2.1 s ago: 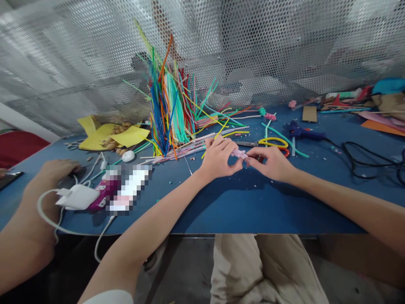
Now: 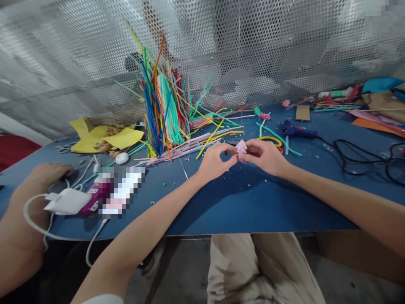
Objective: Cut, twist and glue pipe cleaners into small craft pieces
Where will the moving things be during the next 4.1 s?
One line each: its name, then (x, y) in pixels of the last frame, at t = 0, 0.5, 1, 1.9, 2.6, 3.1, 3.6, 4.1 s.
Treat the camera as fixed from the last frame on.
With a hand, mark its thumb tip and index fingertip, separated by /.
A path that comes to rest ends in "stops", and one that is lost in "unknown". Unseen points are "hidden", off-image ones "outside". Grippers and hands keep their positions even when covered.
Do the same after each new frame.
left hand: (237, 157)/(237, 156) (237, 158)/(238, 160) (239, 158)/(237, 164) (240, 156)/(237, 162) (240, 161)/(238, 165) (240, 157)/(238, 161) (234, 157)/(236, 143) (232, 151)/(228, 148)
right hand: (241, 161)/(239, 152) (240, 164)/(239, 152) (242, 162)/(240, 154) (238, 160)/(241, 154) (241, 163)/(246, 158) (243, 156)/(244, 156) (244, 153)/(244, 158) (247, 150)/(245, 145)

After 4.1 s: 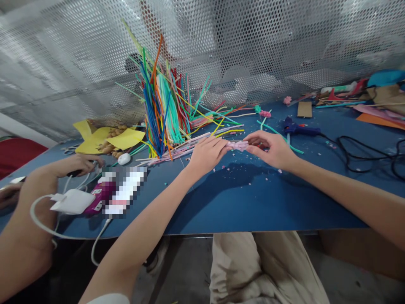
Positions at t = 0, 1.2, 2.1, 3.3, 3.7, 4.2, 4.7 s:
pink pipe cleaner figure: (238, 145) (238, 148) (238, 146) (241, 148) (240, 151) (243, 153) (240, 146)
left hand: (231, 149)/(228, 147) (234, 151)/(229, 149) (232, 150)/(229, 146) (234, 152)/(229, 147) (236, 155)/(235, 148) (238, 156)/(236, 150) (234, 150)/(230, 145)

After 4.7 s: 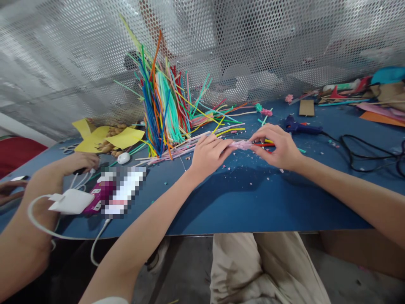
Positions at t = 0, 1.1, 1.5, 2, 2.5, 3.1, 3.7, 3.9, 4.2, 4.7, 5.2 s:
pink pipe cleaner figure: (241, 145) (240, 150) (239, 150) (240, 149) (239, 161) stops
dark blue glue gun: (302, 127) (302, 127) (302, 127) (302, 127) (302, 127) (302, 127) (302, 127) (302, 127) (290, 126) (290, 109) hidden
short pink pipe cleaner snippet: hidden hidden hidden hidden (247, 147) (245, 152) (235, 146) (234, 147) (234, 146) (231, 140) (231, 140)
left hand: (235, 149)/(231, 144) (238, 155)/(239, 145) (239, 156)/(236, 147) (238, 155)/(237, 145) (243, 165)/(239, 157) (242, 155)/(242, 152) (235, 148)/(233, 147) (235, 149)/(232, 148) (236, 146)/(232, 148) (229, 140)/(229, 139) (230, 141)/(229, 141)
right hand: (252, 149)/(252, 143) (250, 150)/(246, 150) (251, 149)/(247, 150) (251, 148)/(248, 148) (251, 146)/(250, 147) (249, 150)/(248, 150) (294, 113)/(296, 113) (298, 121)/(299, 115) (295, 130)/(298, 123) (298, 112)/(305, 104) (273, 139)/(277, 136)

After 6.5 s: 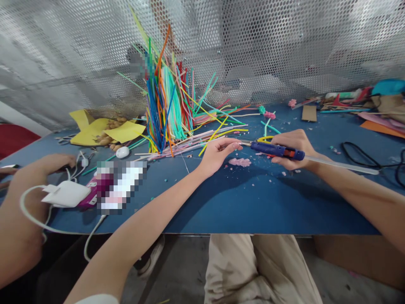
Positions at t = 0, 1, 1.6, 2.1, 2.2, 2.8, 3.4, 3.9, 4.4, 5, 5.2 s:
dark blue glue gun: (278, 150) (278, 151) (279, 150) (299, 114) (304, 106) (301, 133) stops
short pink pipe cleaner snippet: (240, 145) (241, 145) (240, 146) (236, 144) (237, 143) (245, 149) (248, 153) (248, 151) (248, 158) (247, 160) hidden
left hand: (239, 145)/(240, 143) (240, 145)/(241, 145) (239, 147)/(240, 148) (238, 144)/(236, 144) (237, 143)/(234, 144) (243, 150)/(241, 150) (244, 156)/(245, 154) (246, 156)/(243, 153) (237, 165)/(236, 160) stops
right hand: (269, 162)/(274, 154) (268, 160)/(275, 155) (268, 159)/(276, 153) (288, 121)/(289, 119) (292, 115)/(299, 110) (293, 123)/(288, 119) (251, 154)/(245, 143) (251, 157)/(246, 151) (250, 158)/(249, 158) (250, 161)/(251, 162) (252, 161)/(253, 162)

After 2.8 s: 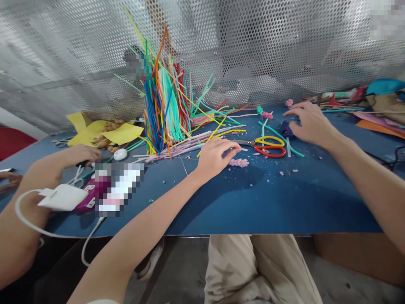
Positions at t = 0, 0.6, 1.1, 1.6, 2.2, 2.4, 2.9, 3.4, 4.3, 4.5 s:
short pink pipe cleaner snippet: (243, 149) (245, 153) (246, 152) (245, 158) (245, 160) hidden hidden hidden hidden hidden
left hand: (240, 151)/(239, 150) (242, 156)/(243, 155) (244, 156)/(241, 154) (235, 165)/(234, 160) stops
right hand: (290, 123)/(285, 119) (249, 155)/(242, 144) (249, 157)/(244, 152) (247, 158)/(247, 159) (248, 162)/(249, 162) (250, 162)/(250, 162) (247, 162)/(249, 163) (246, 162)/(248, 163) (249, 160)/(250, 160) (249, 159)/(250, 160)

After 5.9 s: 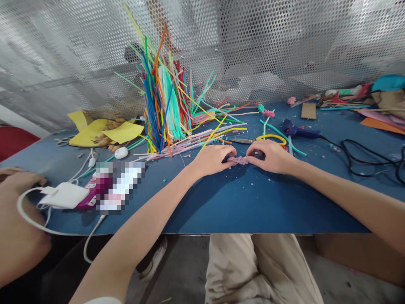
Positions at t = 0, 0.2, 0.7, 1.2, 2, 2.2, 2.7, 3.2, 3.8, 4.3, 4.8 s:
left hand: (235, 164)/(235, 156) (236, 163)/(236, 155) (236, 163)/(240, 153) (238, 160)/(241, 151) (238, 157)/(240, 149) (238, 156)/(240, 149) (239, 157)/(241, 152) (239, 158)/(242, 153) (239, 159)/(242, 154) (238, 157)/(241, 152) (238, 155)/(241, 150)
right hand: (247, 160)/(250, 159) (250, 161)/(251, 160) (249, 157)/(248, 158) (248, 155)/(249, 156) (251, 153)/(249, 148) (252, 150)/(248, 147) (254, 152)/(249, 151) (255, 153)/(253, 154) (255, 152)/(253, 154) (256, 154)/(252, 154) (257, 154)/(256, 153)

